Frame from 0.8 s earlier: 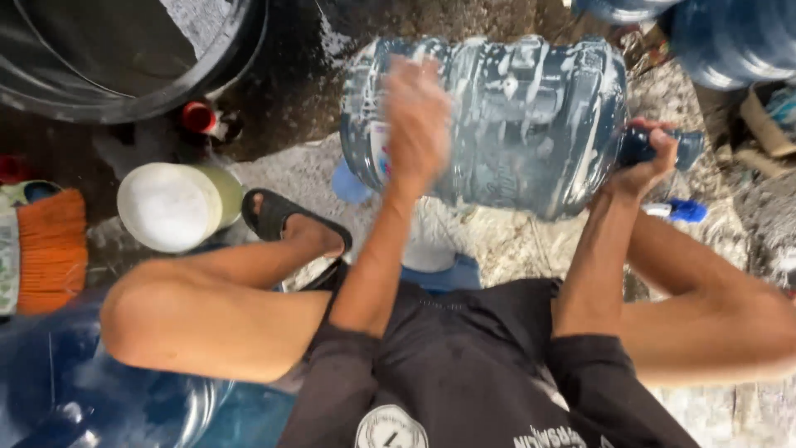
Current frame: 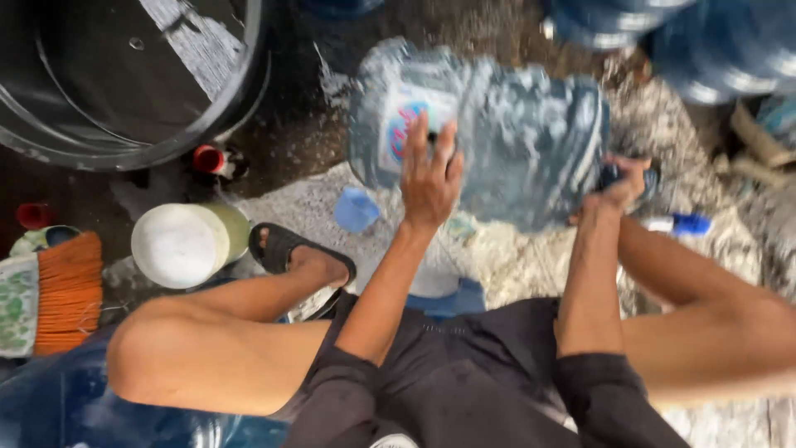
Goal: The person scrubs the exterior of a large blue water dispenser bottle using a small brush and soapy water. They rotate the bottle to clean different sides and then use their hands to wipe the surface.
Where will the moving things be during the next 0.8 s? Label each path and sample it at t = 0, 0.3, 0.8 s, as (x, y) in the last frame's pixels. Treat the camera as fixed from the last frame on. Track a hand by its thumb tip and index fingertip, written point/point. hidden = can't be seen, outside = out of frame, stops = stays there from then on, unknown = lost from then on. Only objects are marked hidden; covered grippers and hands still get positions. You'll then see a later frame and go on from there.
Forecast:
large soapy blue water bottle with Club label: (485, 137) (483, 127) (485, 117)
small scrub brush: (432, 137) (361, 149) (338, 186)
left hand: (444, 136)/(431, 107) (366, 142)/(345, 123) (319, 169)/(310, 168)
right hand: (630, 160)/(621, 163) (596, 173)/(589, 178) (602, 165)/(595, 169)

